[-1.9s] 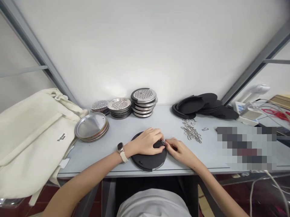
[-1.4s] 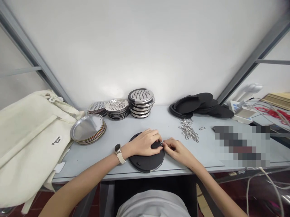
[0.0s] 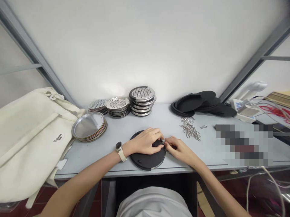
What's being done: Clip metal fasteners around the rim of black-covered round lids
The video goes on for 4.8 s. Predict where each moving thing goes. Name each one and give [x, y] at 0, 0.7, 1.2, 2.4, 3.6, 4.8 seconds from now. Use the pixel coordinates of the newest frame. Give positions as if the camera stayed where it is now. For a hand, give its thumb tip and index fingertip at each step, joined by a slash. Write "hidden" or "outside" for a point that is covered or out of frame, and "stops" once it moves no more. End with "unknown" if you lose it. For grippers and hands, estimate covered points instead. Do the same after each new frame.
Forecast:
right hand: [164, 143]/[169, 151] [164, 142]/[167, 151] [164, 143]/[169, 151] [164, 143]/[168, 150] [163, 142]/[162, 147] [164, 143]/[167, 151]

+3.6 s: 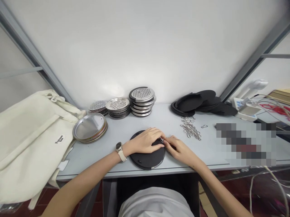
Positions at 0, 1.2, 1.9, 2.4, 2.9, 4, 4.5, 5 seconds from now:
right hand: [164, 142]/[162, 148] [164, 143]/[167, 151] [165, 143]/[166, 149] [165, 142]/[169, 151] [164, 142]/[167, 150] stops

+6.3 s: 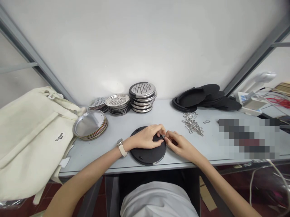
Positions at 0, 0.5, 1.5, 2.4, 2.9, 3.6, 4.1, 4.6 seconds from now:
small metal clip fastener: [163, 137] [163, 137] [164, 137] [164, 138] [169, 141] [162, 137] stops

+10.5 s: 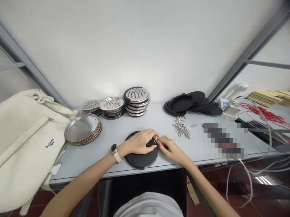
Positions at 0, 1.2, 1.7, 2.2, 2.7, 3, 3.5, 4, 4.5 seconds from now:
right hand: [157, 142]/[158, 149] [158, 142]/[155, 146] [158, 142]/[153, 143] [157, 141]/[157, 147] [157, 142]/[159, 149] [157, 142]/[159, 149] [158, 140]/[161, 148] [157, 143]/[161, 151] [157, 143]/[163, 150]

